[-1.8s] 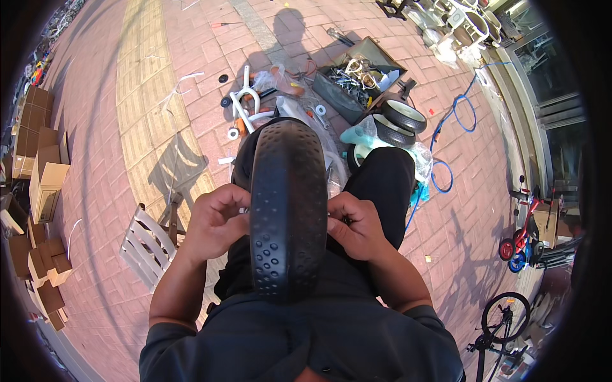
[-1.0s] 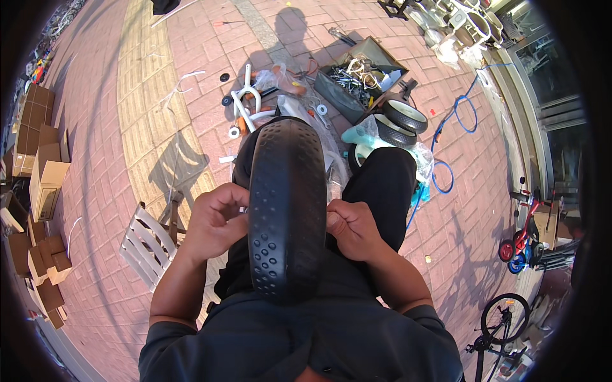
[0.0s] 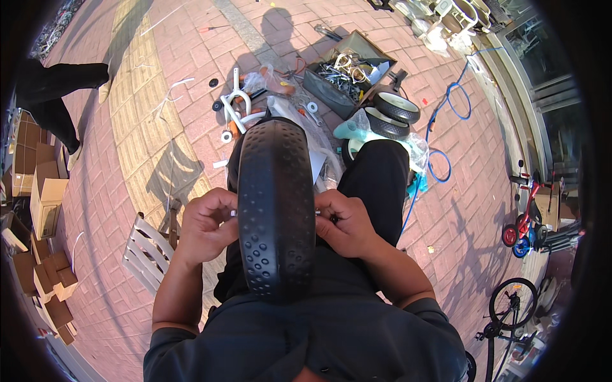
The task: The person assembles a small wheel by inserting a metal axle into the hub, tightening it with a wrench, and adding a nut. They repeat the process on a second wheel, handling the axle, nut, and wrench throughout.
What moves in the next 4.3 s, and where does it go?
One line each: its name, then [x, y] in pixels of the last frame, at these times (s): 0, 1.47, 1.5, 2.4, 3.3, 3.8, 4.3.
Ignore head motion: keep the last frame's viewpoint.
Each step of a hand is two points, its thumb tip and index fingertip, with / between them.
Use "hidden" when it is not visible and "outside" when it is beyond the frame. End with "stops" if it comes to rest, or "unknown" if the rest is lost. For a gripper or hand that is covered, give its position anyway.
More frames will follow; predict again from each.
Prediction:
black tire wheel with cream hub: [276, 210] [299, 206] [300, 205] [279, 210] [291, 219] [297, 210] [301, 206]
metal axle bolt with nuts: [234, 213] [255, 211] [255, 211] [237, 217] [250, 224] [252, 215] [256, 211]
right hand: [305, 224]/[307, 196] [326, 211]/[310, 213] [325, 212]/[310, 215] [309, 221]/[308, 208] [309, 225]/[310, 220] [313, 213]/[301, 219] [323, 208]/[308, 211]

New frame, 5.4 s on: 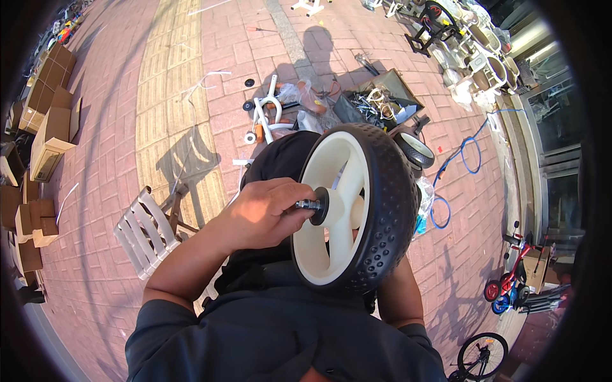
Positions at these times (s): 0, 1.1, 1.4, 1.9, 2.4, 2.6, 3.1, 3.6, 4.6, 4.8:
black tire wheel with cream hub: [352, 208] [355, 209] [296, 205] [299, 211] [306, 213] [302, 209] [349, 201] [345, 199] [307, 192] [283, 185]
metal axle bolt with nuts: [309, 204] [308, 208] [335, 213] [334, 219] [265, 210] [337, 224] [306, 195] [303, 190] [267, 186] [326, 197]
left hand: [305, 214]/[312, 197] [298, 210]/[308, 194] [273, 214]/[281, 193] [274, 215]/[286, 200] [273, 211]/[286, 201] [271, 207]/[283, 197] [292, 198]/[301, 183] [294, 198]/[302, 182] [269, 190]/[280, 175] [260, 197]/[269, 177]
right hand: [348, 237]/[343, 201] [361, 219]/[358, 203] [334, 219]/[333, 220] [329, 226]/[335, 225] [328, 228]/[339, 223] [327, 241]/[342, 231] [345, 235]/[348, 190] [333, 228]/[351, 198] [329, 221]/[337, 208] [341, 211]/[341, 203]

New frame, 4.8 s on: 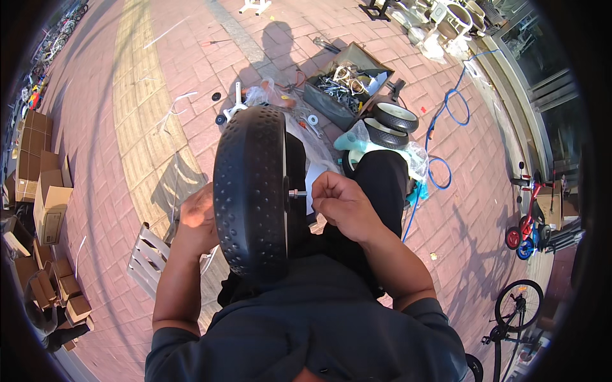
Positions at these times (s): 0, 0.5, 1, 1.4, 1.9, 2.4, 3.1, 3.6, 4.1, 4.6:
black tire wheel with cream hub: [252, 193] [256, 192] [294, 192] [270, 192] [265, 184] [285, 144] [295, 92] [294, 88] [287, 85] [293, 84]
metal axle bolt with nuts: [298, 193] [299, 191] [249, 197] [273, 191] [304, 185] [315, 144] [327, 100] [326, 97] [324, 92] [329, 92]
left hand: [236, 209]/[237, 189] [239, 207]/[239, 187] [244, 203]/[249, 188] [232, 190]/[243, 184] [232, 184]/[243, 181] [248, 130]/[261, 126] [272, 85]/[298, 86] [279, 86]/[296, 86] [284, 75]/[297, 77] [301, 87]/[306, 78]
right hand: [317, 204]/[315, 196] [311, 186]/[304, 191] [315, 188]/[310, 203] [309, 183]/[306, 200] [312, 176]/[305, 185] [324, 126]/[316, 153] [334, 93]/[337, 104] [333, 87]/[334, 104] [353, 102]/[348, 90] [348, 88]/[341, 87]

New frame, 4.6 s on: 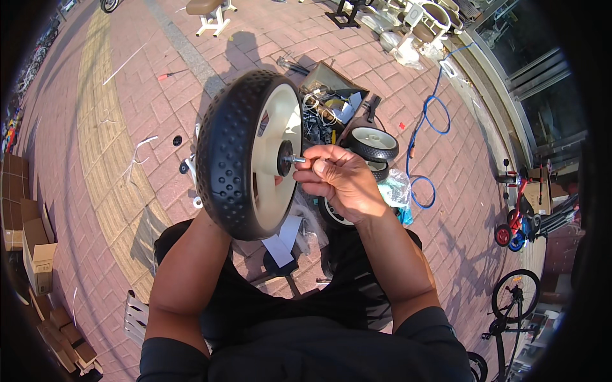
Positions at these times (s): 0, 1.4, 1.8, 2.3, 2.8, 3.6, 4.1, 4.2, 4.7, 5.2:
black tire wheel with cream hub: [249, 156] [265, 160] [265, 163] [264, 161] [264, 160] [263, 160] [264, 161] [263, 161] [261, 157] [273, 148]
metal axle bolt with nuts: [295, 159] [307, 164] [307, 167] [306, 165] [308, 165] [303, 167] [304, 168] [308, 166] [305, 160] [255, 160]
left hand: [258, 160]/[265, 141] [281, 176]/[277, 149] [267, 158]/[278, 153] [253, 144]/[279, 151] [254, 141]/[278, 150] [259, 147]/[274, 146] [268, 159]/[276, 147] [265, 158]/[275, 145] [278, 172]/[276, 144] [254, 135]/[266, 134]
right hand: [318, 158]/[309, 154] [303, 175]/[307, 154] [302, 180]/[305, 151] [307, 175]/[308, 149] [311, 175]/[315, 166] [309, 173]/[312, 160] [309, 172]/[319, 168] [320, 167]/[322, 165] [337, 175]/[320, 159] [312, 184]/[310, 155]

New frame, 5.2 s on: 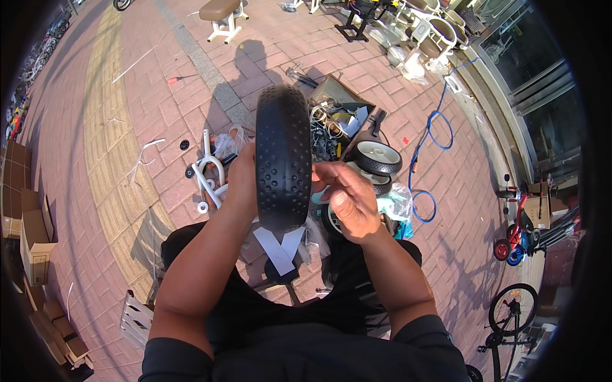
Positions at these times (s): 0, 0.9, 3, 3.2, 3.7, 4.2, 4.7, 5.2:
black tire wheel with cream hub: [283, 159] [183, 167] hidden hidden hidden [172, 243] stops
metal axle bolt with nuts: [263, 171] [195, 171] hidden hidden hidden hidden hidden hidden
black tire wheel with cream hub: [337, 221] hidden [341, 226] [312, 203] [197, 129] [234, 104] [328, 166] [338, 188]
left hand: [265, 145]/[276, 144] [186, 165]/[167, 148] [266, 207]/[270, 164] [271, 221]/[280, 167] [191, 138]/[168, 122] [198, 110]/[197, 108] [211, 186]/[202, 186] [191, 197]/[186, 198]
right hand: [321, 195]/[320, 168] [282, 222]/[284, 192] [335, 222]/[347, 211] [314, 209]/[326, 193] [294, 177]/[297, 178] [272, 131]/[261, 129] [353, 183]/[348, 179] [352, 190]/[360, 177]

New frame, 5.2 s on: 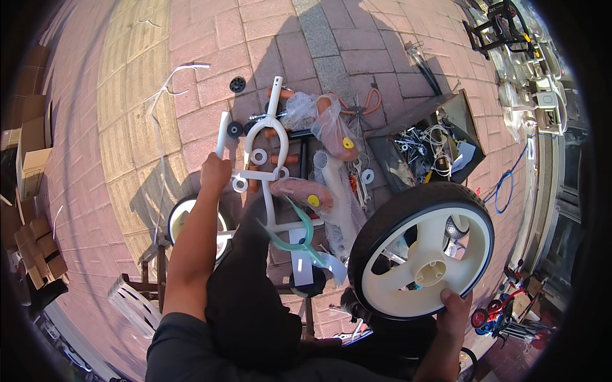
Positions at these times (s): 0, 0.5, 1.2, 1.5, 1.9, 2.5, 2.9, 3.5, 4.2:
black tire wheel with cream hub: [422, 252] [419, 247] [421, 245] [421, 242] [420, 239] [420, 246] [421, 252] [417, 249] [365, 231]
white tubular tricycle frame: [245, 186] [224, 194] stops
white metal fork: [270, 123] [269, 122] [231, 161] stops
bubble wrap bag of small parts: [300, 111] [300, 111] [301, 111] [305, 119] [308, 133] [282, 125] [318, 123] [311, 125] [303, 127]
left hand: [225, 158]/[218, 157] [255, 133]/[254, 125] [278, 124]/[280, 118] [295, 138]/[292, 131] [305, 165]/[298, 160] [267, 140]/[263, 141] [317, 163]/[315, 155] [311, 165]/[308, 156] [290, 165]/[289, 160]
right hand: [446, 293]/[452, 264] [446, 284]/[452, 257] [446, 281]/[452, 254] [448, 277]/[452, 250] [448, 275]/[453, 248] [446, 284]/[451, 257] [446, 289]/[452, 261] [440, 285]/[444, 260] [324, 153]/[324, 123]

